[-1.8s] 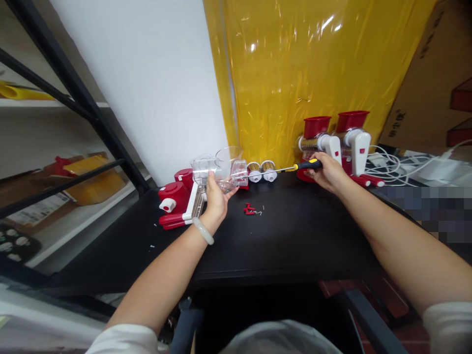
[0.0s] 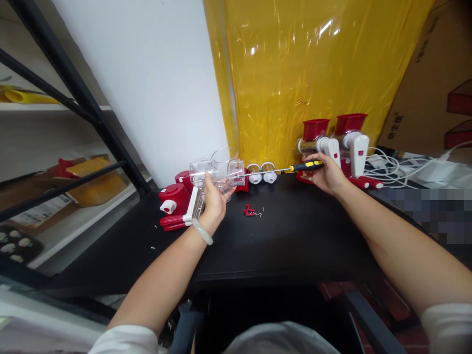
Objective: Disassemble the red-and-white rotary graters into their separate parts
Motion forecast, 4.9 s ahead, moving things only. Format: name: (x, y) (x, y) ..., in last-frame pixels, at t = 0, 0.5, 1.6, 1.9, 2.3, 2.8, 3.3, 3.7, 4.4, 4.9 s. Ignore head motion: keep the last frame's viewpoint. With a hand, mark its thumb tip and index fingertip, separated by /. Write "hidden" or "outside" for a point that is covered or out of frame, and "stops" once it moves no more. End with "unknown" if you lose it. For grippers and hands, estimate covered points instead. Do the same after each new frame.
black-and-yellow screwdriver: (283, 170) (283, 171) (285, 171) (295, 172) (280, 181) (273, 185) (270, 192) hidden hidden hidden
clear plastic grater housing: (221, 172) (221, 172) (221, 171) (220, 172) (224, 174) (230, 172) (235, 175) (244, 178) (244, 184) (240, 180)
clear oval base plate: (237, 172) (237, 172) (237, 172) (237, 170) (239, 170) (243, 175) (249, 178) (262, 185) (264, 192) (266, 189)
left hand: (205, 172)/(216, 172) (206, 171)/(217, 172) (206, 172)/(214, 169) (203, 172)/(218, 168) (204, 173)/(220, 168) (211, 172)/(226, 176) (216, 173)/(231, 178) (231, 176)/(240, 180) (238, 179)/(241, 184) (231, 175)/(237, 182)
right hand: (314, 153)/(311, 161) (315, 152)/(312, 161) (311, 160)/(313, 165) (320, 156)/(318, 161) (301, 166)/(301, 171) (290, 175)/(287, 178) (285, 196)/(282, 187) (268, 193)/(266, 174) (270, 189)/(263, 177) (270, 189)/(265, 177)

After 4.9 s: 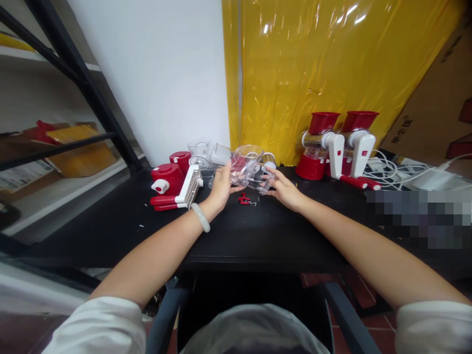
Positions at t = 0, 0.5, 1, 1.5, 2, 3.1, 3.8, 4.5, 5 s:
clear plastic grater housing: (238, 166) (233, 160) (237, 162) (238, 157) (241, 162) (220, 133) (213, 144) (213, 154) (214, 155)
clear oval base plate: (263, 179) (257, 193) (270, 180) (282, 183) (281, 189) (270, 195) stops
left hand: (229, 160)/(235, 168) (222, 156)/(229, 164) (222, 157)/(231, 163) (222, 157)/(240, 158) (236, 163)/(241, 162) (194, 139)/(212, 147) (201, 152)/(202, 151) stops
right hand: (268, 179)/(264, 167) (257, 200)/(257, 190) (267, 186)/(266, 173) (281, 194)/(273, 168) (275, 200)/(268, 174) (223, 144)/(229, 118) (212, 152)/(210, 131) (209, 160)/(210, 141) (205, 159)/(210, 139)

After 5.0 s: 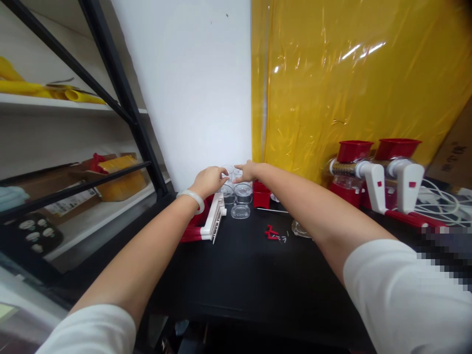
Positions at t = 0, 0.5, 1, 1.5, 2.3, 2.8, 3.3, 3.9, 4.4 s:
clear oval base plate: (302, 230) (302, 230) (302, 230) (306, 229) (250, 206) (243, 208) stops
left hand: (228, 179)/(227, 175) (229, 180)/(229, 172) (229, 178)/(229, 171) (263, 207)/(262, 202) (232, 214)/(234, 220) (231, 211)/(229, 209) (236, 219)/(234, 212) (234, 217)/(233, 212) (233, 217)/(230, 215)
right hand: (231, 186)/(234, 166) (231, 186)/(234, 168) (236, 179)/(239, 159) (309, 243)/(298, 221) (255, 220)/(245, 202) (247, 219)/(240, 201) (247, 221)/(237, 205) (246, 224)/(236, 204) (244, 226)/(238, 202)

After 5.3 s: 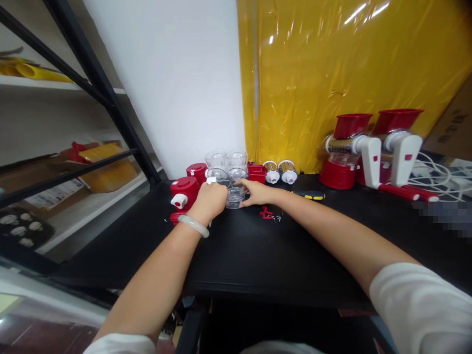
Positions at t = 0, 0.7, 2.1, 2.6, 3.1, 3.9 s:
left hand: (226, 200)/(222, 201) (227, 201)/(223, 200) (225, 199)/(223, 196) (220, 192)/(222, 190) (215, 187)/(221, 184) (221, 176)/(223, 175)
right hand: (240, 208)/(234, 186) (240, 208)/(233, 186) (240, 208)/(234, 186) (239, 209)/(234, 187) (238, 210)/(233, 186) (335, 128)/(359, 105)

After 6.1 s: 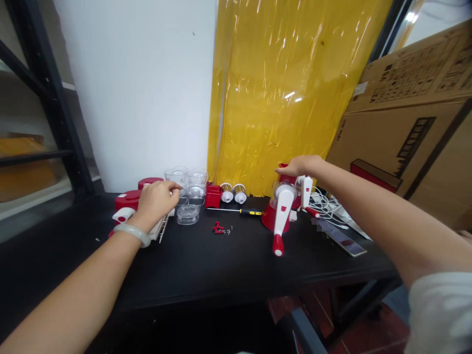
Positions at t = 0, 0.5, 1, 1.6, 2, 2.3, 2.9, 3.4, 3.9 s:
red-and-white rotary grater: (282, 202) (265, 217) (255, 211) stops
red food pusher: (286, 174) (279, 178) (268, 184) (269, 181) (252, 149) (233, 158) (218, 147) (218, 166) (214, 175)
left hand: (177, 191)/(180, 190) (282, 212)/(263, 182) (260, 209)/(258, 176) (261, 211)/(260, 190) (244, 165)/(237, 146) (237, 165)/(229, 151) (221, 161)/(212, 139) (207, 153)/(204, 147) (197, 157)/(196, 159)

